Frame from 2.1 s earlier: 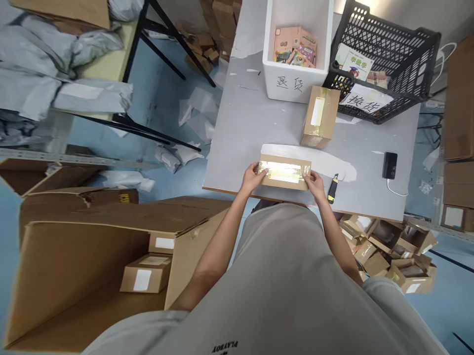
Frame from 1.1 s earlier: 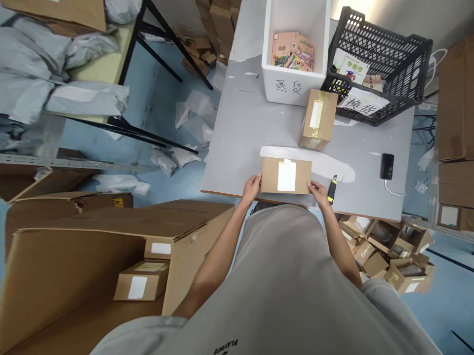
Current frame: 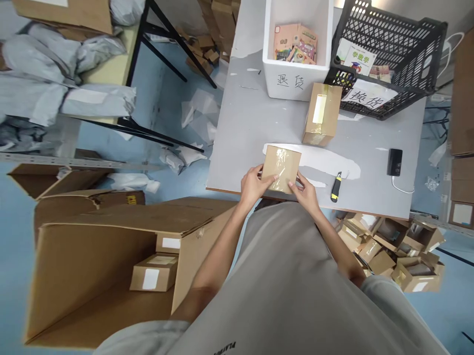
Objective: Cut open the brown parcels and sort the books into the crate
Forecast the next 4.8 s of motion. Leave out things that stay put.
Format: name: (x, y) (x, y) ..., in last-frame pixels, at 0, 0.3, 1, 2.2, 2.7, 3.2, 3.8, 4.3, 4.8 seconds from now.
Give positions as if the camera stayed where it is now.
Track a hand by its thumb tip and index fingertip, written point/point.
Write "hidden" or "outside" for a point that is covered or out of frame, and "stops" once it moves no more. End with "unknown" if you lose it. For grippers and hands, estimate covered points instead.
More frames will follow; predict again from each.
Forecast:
small brown cardboard parcel: (281, 169) (285, 170) (297, 173) (314, 178) (287, 172) (284, 172) (283, 176) stops
larger brown parcel with yellow tape: (322, 114) (322, 114) (322, 114) (322, 114) (322, 114) (322, 114) (321, 116) (302, 114) (295, 103)
left hand: (276, 177)/(268, 166) (276, 175)/(269, 168) (278, 175)/(275, 172) (318, 204)/(319, 186) (264, 173)/(263, 167) (259, 172)/(257, 174) (307, 140)/(295, 128) (283, 121)/(270, 114) (283, 92)/(275, 81)
right hand: (288, 181)/(292, 167) (292, 181)/(294, 170) (318, 182)/(321, 172) unknown

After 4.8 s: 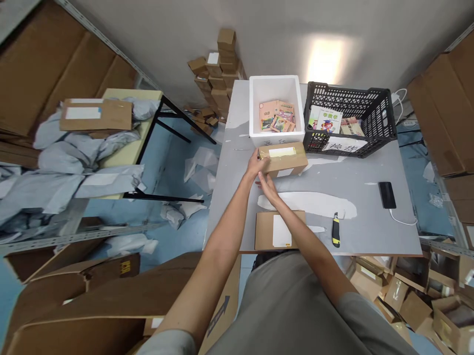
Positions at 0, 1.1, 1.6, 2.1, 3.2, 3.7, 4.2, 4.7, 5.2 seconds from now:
larger brown parcel with yellow tape: (283, 160) (273, 163) (262, 179) (275, 170) stops
black and yellow utility knife: (335, 230) (335, 230) (335, 230) (335, 230) (314, 239) (317, 242) (288, 239) (259, 243) (254, 244)
left hand: (271, 155)/(263, 146) (259, 169)/(257, 170) unknown
right hand: (257, 173)/(263, 168) (294, 153)/(289, 152) (284, 182)/(279, 177) (299, 178)/(296, 173) (313, 227)/(314, 230) (317, 230)/(317, 229) (292, 236)/(294, 222) (266, 241)/(267, 230) (266, 238)/(264, 231)

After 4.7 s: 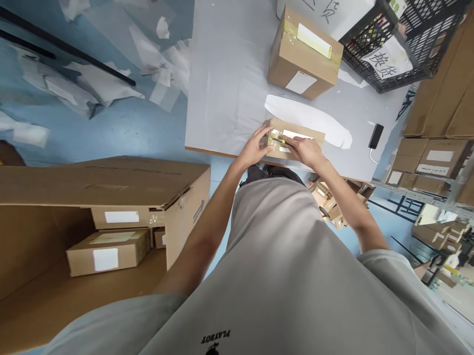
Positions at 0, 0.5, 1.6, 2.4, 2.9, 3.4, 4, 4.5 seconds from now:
small brown cardboard parcel: (294, 141) (296, 140) (307, 141) (301, 137) (294, 132) (302, 138) (306, 135) (307, 135)
black and yellow utility knife: (287, 142) (295, 140) (375, 146) (364, 152) (366, 148) (350, 142) (324, 141) (310, 141)
left hand: (277, 148)/(274, 128) (276, 146)/(272, 126) (287, 129)/(273, 124) (279, 123)/(263, 118) (257, 119)/(248, 119) unknown
right hand: (284, 145)/(280, 136) (290, 141)/(281, 135) (332, 154)/(320, 147) (330, 153)/(327, 154) (317, 140)/(314, 146) (327, 140)/(324, 146) (300, 153)/(296, 144) (295, 152)/(295, 144)

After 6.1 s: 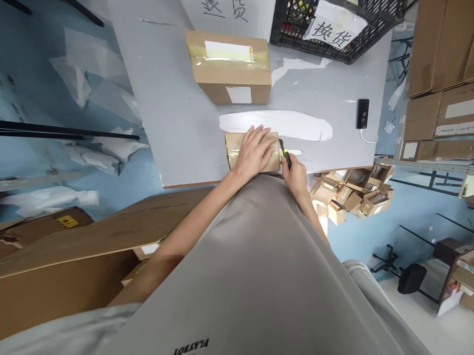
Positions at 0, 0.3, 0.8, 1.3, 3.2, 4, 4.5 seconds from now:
black and yellow utility knife: (286, 156) (283, 157) (283, 162) (281, 163) hidden (244, 160) (242, 157)
left hand: (278, 147)/(279, 142) (277, 145)/(279, 140) (276, 145)/(280, 141) (276, 145)/(281, 139) (219, 151)/(221, 140) (231, 165)/(231, 147) (231, 164)/(231, 145)
right hand: (284, 157)/(281, 155) (284, 161)/(280, 154) (283, 169)/(286, 162) (281, 167)/(284, 158) unknown

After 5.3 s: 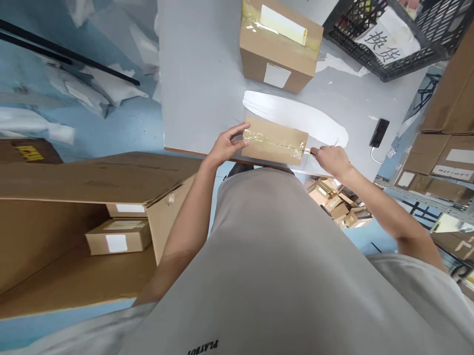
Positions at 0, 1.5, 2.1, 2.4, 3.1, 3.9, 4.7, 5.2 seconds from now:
small brown cardboard parcel: (275, 140) (285, 140) stops
black and yellow utility knife: (313, 151) (319, 148) (278, 158) (269, 154) (263, 154) (260, 154) (310, 154) (306, 155)
left hand: (251, 143)/(249, 125) (264, 139)/(263, 125) (266, 129)/(266, 124) (268, 130)/(266, 125) (263, 128)/(266, 124) (264, 128)/(266, 124) (269, 125)/(264, 110) (295, 152)/(297, 136)
right hand: (315, 154)/(312, 154) (307, 144)/(309, 146) (272, 163)/(278, 148) (263, 158)/(273, 144) (259, 159)/(269, 146) (266, 166)/(267, 156) (309, 154)/(303, 156) (307, 160)/(304, 149)

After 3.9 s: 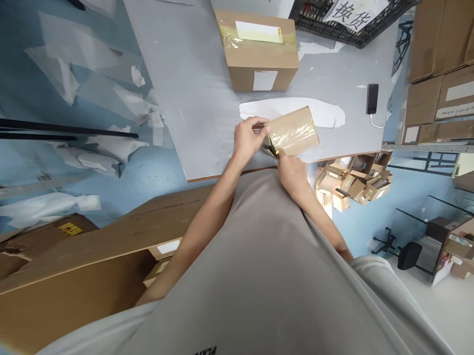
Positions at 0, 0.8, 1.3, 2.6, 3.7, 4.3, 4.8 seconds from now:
black and yellow utility knife: (274, 152) (317, 136) (313, 139) (316, 137) (319, 148) (315, 143) (319, 151)
left hand: (270, 128)/(270, 123) (274, 123)/(264, 111) (303, 140)/(300, 125) (303, 141)/(299, 127) stops
right hand: (283, 161)/(280, 153) (316, 137)/(311, 141) (316, 143)/(309, 134) (319, 142)/(313, 138) (324, 154)/(318, 150) (319, 150)/(313, 148) (322, 157)/(316, 153)

